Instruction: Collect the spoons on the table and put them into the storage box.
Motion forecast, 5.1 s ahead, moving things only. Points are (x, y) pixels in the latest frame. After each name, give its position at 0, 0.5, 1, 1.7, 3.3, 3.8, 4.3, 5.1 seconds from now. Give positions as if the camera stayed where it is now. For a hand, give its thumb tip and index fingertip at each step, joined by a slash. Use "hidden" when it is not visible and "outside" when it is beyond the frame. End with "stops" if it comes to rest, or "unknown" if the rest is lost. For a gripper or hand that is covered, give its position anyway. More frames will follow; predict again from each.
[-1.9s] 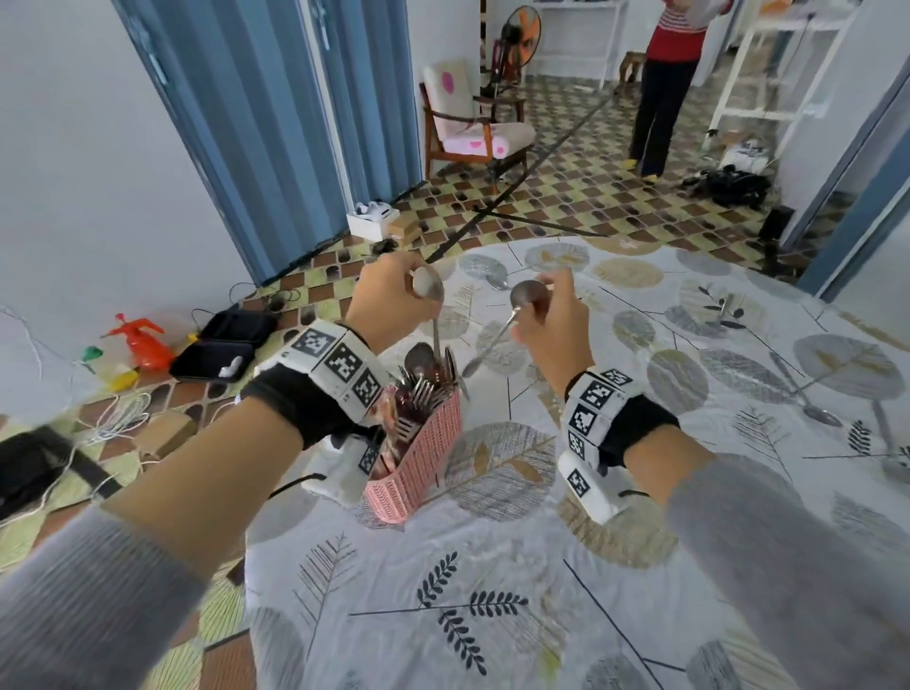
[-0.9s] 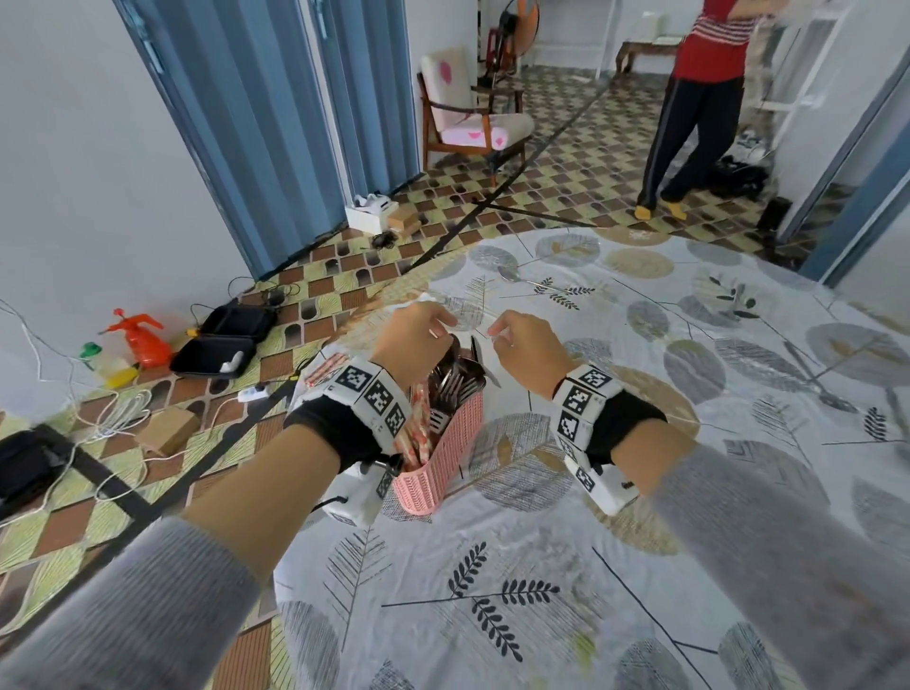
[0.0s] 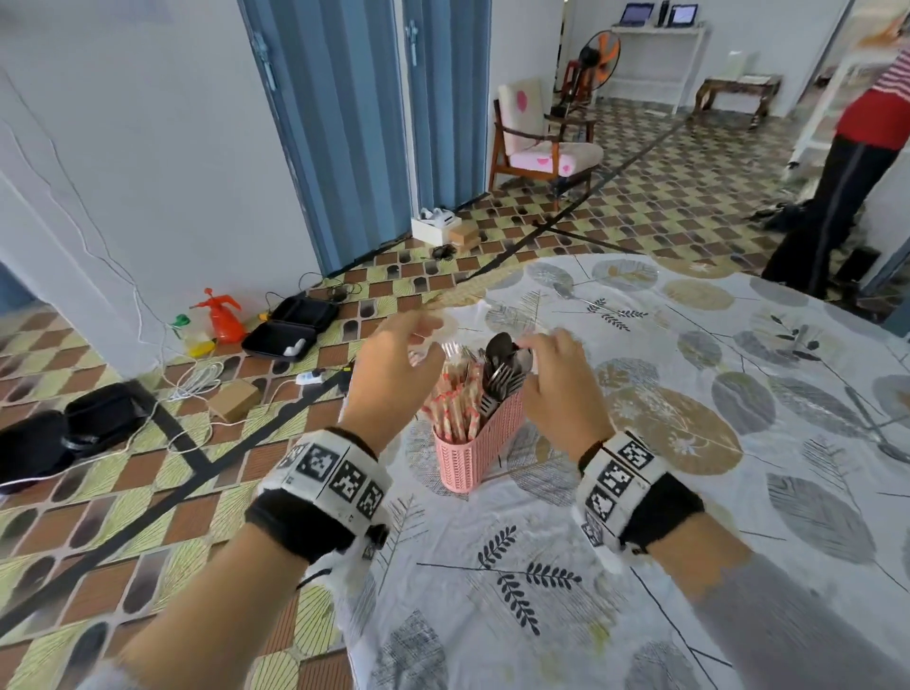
metal spoon: hidden hidden hidden hidden (576, 298) (576, 298) (576, 298) (616, 283)

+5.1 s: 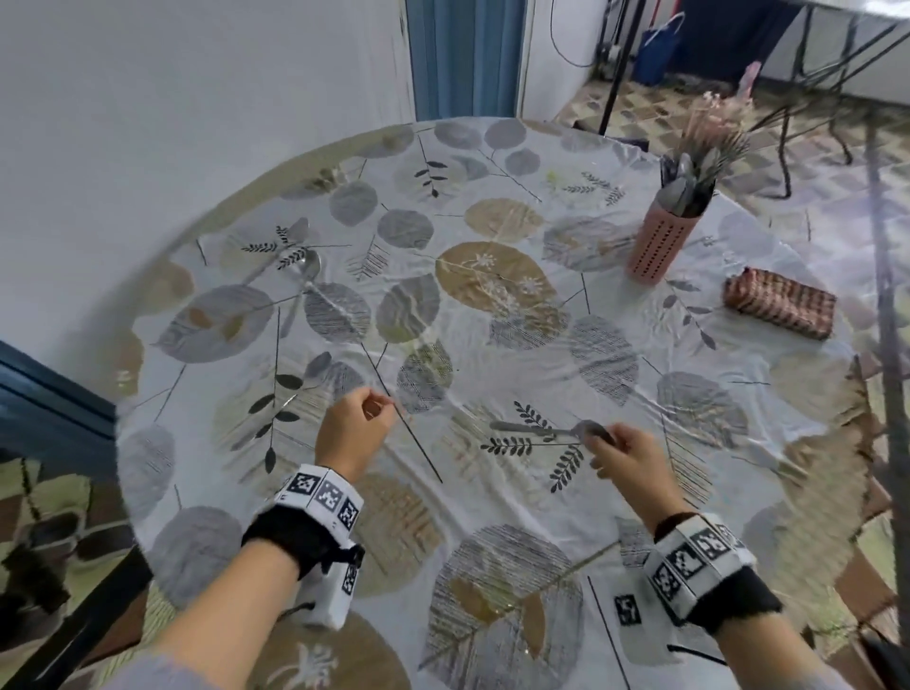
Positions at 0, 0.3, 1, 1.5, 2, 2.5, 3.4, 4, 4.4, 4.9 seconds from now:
metal spoon: (562, 431) (511, 359) (409, 352) (327, 297) (309, 277) (331, 272) (420, 347) (643, 576) (782, 565) outside
metal spoon: (306, 381) (316, 370) (283, 363) (208, 265) (255, 238) (294, 246) (361, 293) (531, 448) (637, 434) (771, 319)
metal spoon: (304, 282) (304, 282) (304, 282) (304, 282) (302, 279) (326, 270) (416, 341) (654, 590) (798, 577) outside
metal spoon: (290, 239) (290, 239) (290, 239) (290, 239) (290, 239) (293, 237) (364, 294) (516, 452) (624, 432) (761, 321)
left hand: (390, 404)/(389, 408) (331, 372)/(305, 348) (267, 356)/(272, 351) (191, 254)/(199, 283) (238, 232)/(240, 250) (286, 253)/(276, 257) (344, 308)/(339, 317) (534, 469)/(549, 485) (655, 455)/(663, 466) (802, 327)/(796, 343)
right hand: (579, 433)/(580, 441) (515, 335)/(512, 339) (409, 363)/(400, 358) (304, 317)/(315, 305) (292, 285)/(302, 287) (319, 274)/(321, 283) (403, 345)/(395, 355) (631, 572)/(603, 584) (762, 567)/(750, 561) outside

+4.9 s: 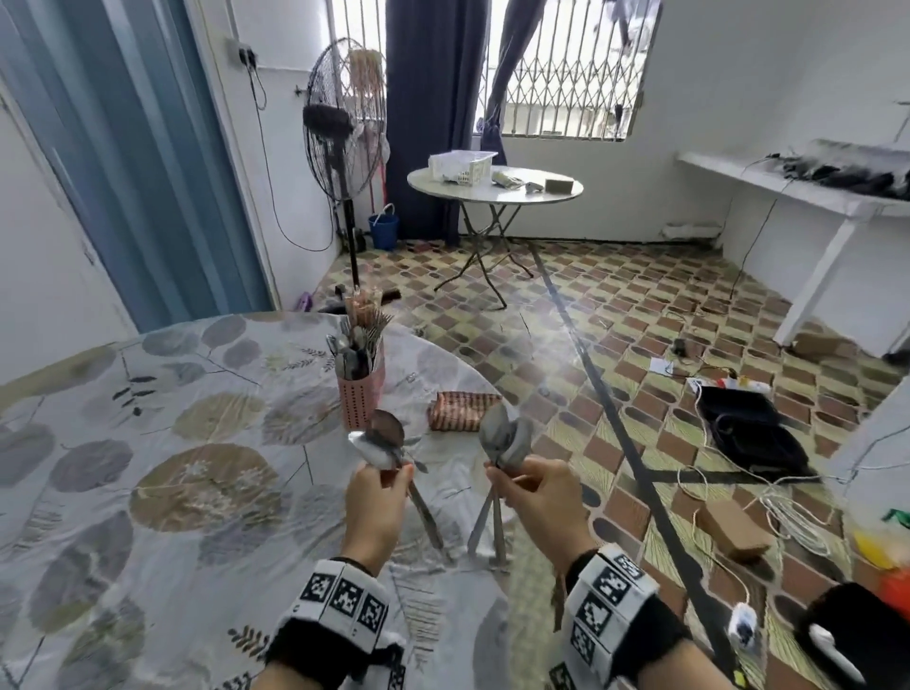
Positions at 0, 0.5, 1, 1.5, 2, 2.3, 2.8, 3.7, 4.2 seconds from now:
metal spoon: (496, 462) (484, 346) (467, 300) (389, 297) (350, 307) (350, 300) (341, 332) hidden hidden
metal spoon: (398, 458) (373, 370) (363, 321) (328, 335) (339, 347) (342, 355) (340, 357) hidden hidden
metal spoon: (505, 465) (494, 347) (474, 300) (397, 298) (358, 302) (362, 298) (352, 328) hidden hidden
metal spoon: (390, 464) (364, 378) (363, 336) (334, 347) (341, 355) (341, 360) (341, 363) hidden hidden
left hand: (409, 462)/(412, 475) (390, 374)/(375, 381) (393, 318)/(373, 331) (356, 332)/(352, 347) (357, 351)/(363, 357) (358, 351)/(356, 360) (358, 355)/(349, 361) (353, 338)/(319, 352) (374, 325)/(324, 346)
right hand: (487, 464)/(496, 490) (476, 352)/(480, 361) (461, 304)/(460, 313) (383, 305)/(389, 312) (354, 314)/(355, 316) (355, 310)/(361, 312) (352, 345)/(359, 345) (380, 347)/(364, 345) (373, 345)/(362, 345)

